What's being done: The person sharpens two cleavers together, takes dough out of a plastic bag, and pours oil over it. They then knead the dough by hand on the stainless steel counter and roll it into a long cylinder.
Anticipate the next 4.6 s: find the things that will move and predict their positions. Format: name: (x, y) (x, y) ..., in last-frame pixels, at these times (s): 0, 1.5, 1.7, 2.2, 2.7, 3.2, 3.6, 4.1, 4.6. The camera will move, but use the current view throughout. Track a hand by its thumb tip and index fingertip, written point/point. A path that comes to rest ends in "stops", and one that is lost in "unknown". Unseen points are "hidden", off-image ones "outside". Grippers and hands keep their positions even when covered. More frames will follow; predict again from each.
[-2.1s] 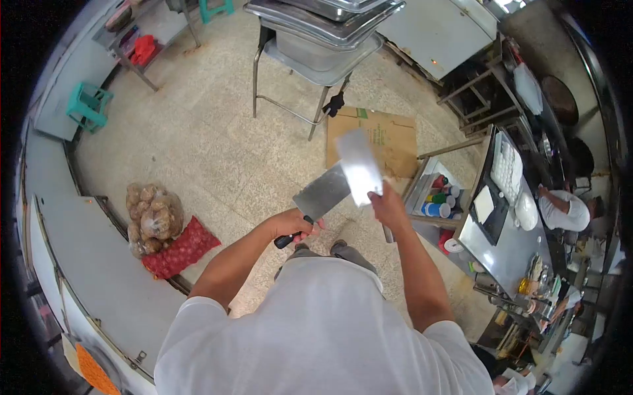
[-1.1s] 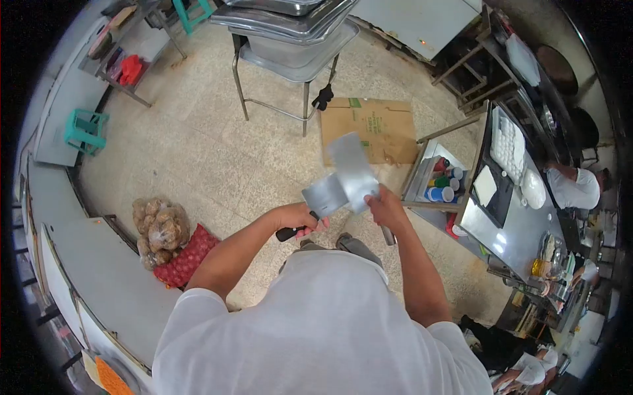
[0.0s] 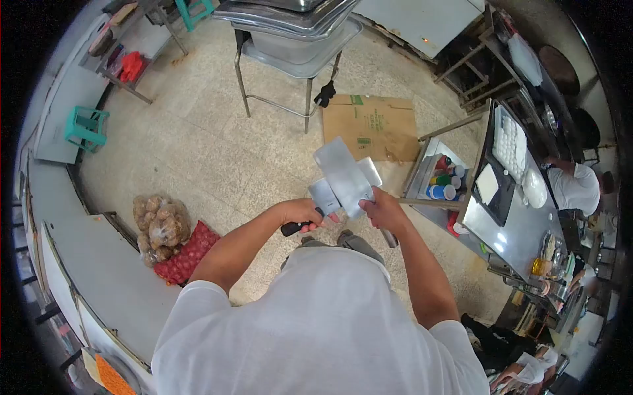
black-handled cleaver: (326, 196) (302, 167) (309, 169) (309, 160) (321, 156) stops
steel-handled cleaver: (345, 179) (328, 175) (352, 162) (357, 174) (372, 180) (374, 185) (374, 188) (380, 187) (368, 182)
left hand: (323, 223)/(334, 219) (275, 170)/(275, 162) (276, 173)/(276, 164) (271, 165)/(272, 158) (280, 160)/(282, 153) stops
right hand: (366, 193)/(370, 192) (342, 206)/(351, 197) (359, 187)/(369, 185) (363, 204)/(371, 193) (376, 209)/(383, 198) (378, 212)/(385, 205) (376, 214)/(384, 207) (379, 214)/(387, 207) (372, 211)/(380, 203)

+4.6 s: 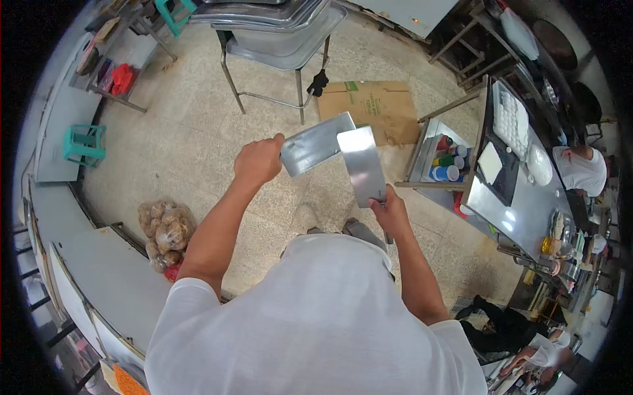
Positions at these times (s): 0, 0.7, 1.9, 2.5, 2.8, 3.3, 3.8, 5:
black-handled cleaver: (315, 145) (314, 124) (299, 118) (303, 131) (303, 161) (328, 121) (317, 127) (475, 234)
steel-handled cleaver: (364, 169) (360, 153) (319, 45) (324, 34) (331, 37) (327, 47) (314, 45) hidden
left hand: (273, 153)/(273, 145) (269, 136)/(269, 131) (285, 144)/(282, 139) (293, 167)/(289, 160) (285, 188)/(283, 180) (309, 149)/(308, 141) (312, 153)/(306, 148) (456, 235)/(459, 234)
right hand: (371, 199)/(378, 190) (361, 182)/(366, 176) (301, 69)/(310, 59) (317, 56)/(317, 64) (328, 57)/(328, 57) (369, 37)/(359, 34) (338, 23)/(329, 11) (469, 278)/(467, 279)

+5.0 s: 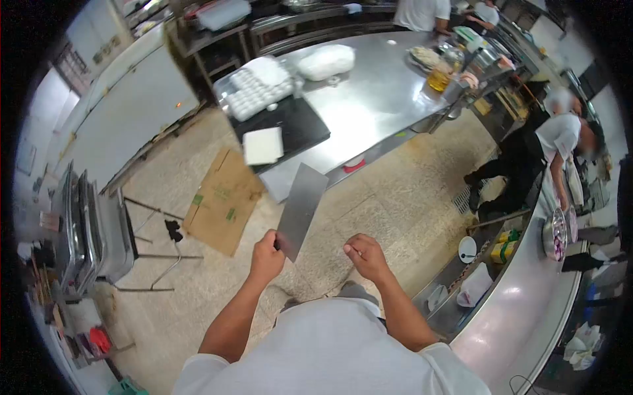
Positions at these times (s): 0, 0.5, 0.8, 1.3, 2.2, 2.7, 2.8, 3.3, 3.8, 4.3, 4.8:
black-handled cleaver: (300, 213) (401, 162) (416, 140) (426, 124) (455, 128) (441, 109) (452, 111) (427, 113) (429, 94) (417, 64) (410, 95)
pink cloth: (468, 79) (468, 79) (468, 79) (466, 77) (452, 120) (459, 108) (438, 112) (480, 133) (462, 86) (467, 83) (467, 83)
left hand: (279, 242)/(280, 238) (397, 187)/(391, 189) (405, 157)/(407, 157) (431, 140)/(429, 144) (464, 138)/(463, 143) (427, 123)/(424, 111) (431, 128)/(429, 116) (428, 128)/(426, 124) (434, 98)/(438, 110) (430, 75)/(430, 89) (420, 97)/(423, 110)
right hand: (344, 247)/(348, 248) (430, 179)/(431, 180) (447, 143)/(449, 144) (464, 76)/(465, 72) (454, 112)/(451, 109) (459, 116)/(463, 108) (440, 124)/(443, 114) (487, 124)/(487, 125) (460, 78)/(460, 79) (445, 88)/(440, 91) (441, 107)/(434, 102)

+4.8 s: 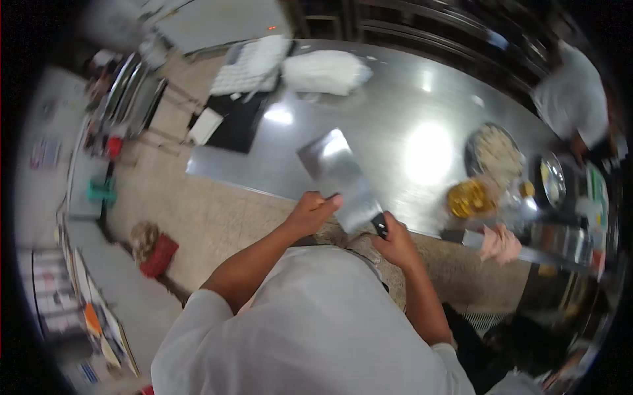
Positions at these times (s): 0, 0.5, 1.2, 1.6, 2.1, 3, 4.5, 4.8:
black-handled cleaver: (342, 183) (275, 170) (235, 123) (230, 121) stops
left hand: (339, 196)/(318, 214) (216, 140)/(226, 144) (205, 125)/(207, 134) (231, 102)/(246, 103) (261, 124)/(270, 136) (432, 168)/(441, 179) (302, 106)/(302, 109) (340, 146)/(341, 133)
right hand: (374, 234)/(377, 219) (309, 205)/(310, 194) (220, 151)/(238, 147) (191, 144)/(193, 126) (351, 169)/(365, 167) (402, 202)/(409, 176) (377, 109)/(382, 113) (351, 139)/(355, 148)

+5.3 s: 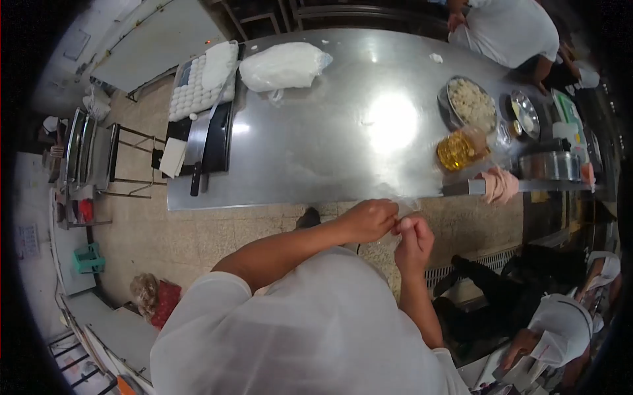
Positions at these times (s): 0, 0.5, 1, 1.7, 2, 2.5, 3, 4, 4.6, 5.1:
plastic bag of dough: (284, 67) (284, 67) (284, 67) (281, 43) (290, 54) (287, 83) (284, 90) (307, 101) (316, 105) (312, 103)
left hand: (391, 214)/(387, 212) (396, 227)/(393, 221) (322, 134)/(322, 127) (267, 45)/(256, 61) (283, 93)/(271, 100) (246, 147)/(231, 148) (220, 103)/(211, 106) (295, 97)/(298, 84) (295, 90)/(296, 78) (296, 93)/(294, 77)
right hand: (401, 219)/(401, 225) (424, 168)/(407, 162) (407, 89)/(364, 82) (357, 146)/(358, 151) (367, 131)/(360, 129) (257, 112)/(258, 107) (352, 129)/(373, 111) (341, 124)/(349, 125) (339, 108)/(343, 106) (327, 128)/(348, 108)

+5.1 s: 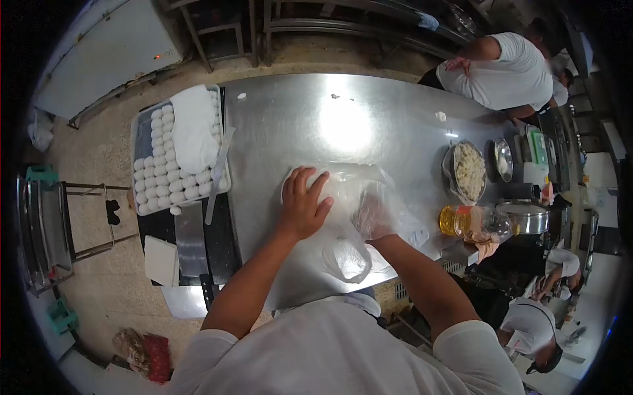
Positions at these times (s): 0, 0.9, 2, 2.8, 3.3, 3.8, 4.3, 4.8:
plastic bag of dough: (338, 197) (351, 191) (349, 177) (347, 149) (337, 146) (329, 202) (299, 137) (314, 134)
small lump of dough: hidden hidden hidden (413, 230) (388, 228) stops
left hand: (329, 197)/(324, 173) (316, 217)/(323, 174) (340, 194)/(352, 163) (346, 154)/(357, 139) (363, 167)/(377, 134) (305, 218)/(303, 209) (284, 155)/(299, 147) (301, 202)/(307, 212)
right hand: (347, 216)/(364, 188) (346, 191)/(347, 182) (370, 195)/(370, 188) (413, 230)/(421, 210) (386, 162)/(389, 148) (348, 175)/(348, 171) (298, 136)/(309, 106) (348, 190)/(364, 155)

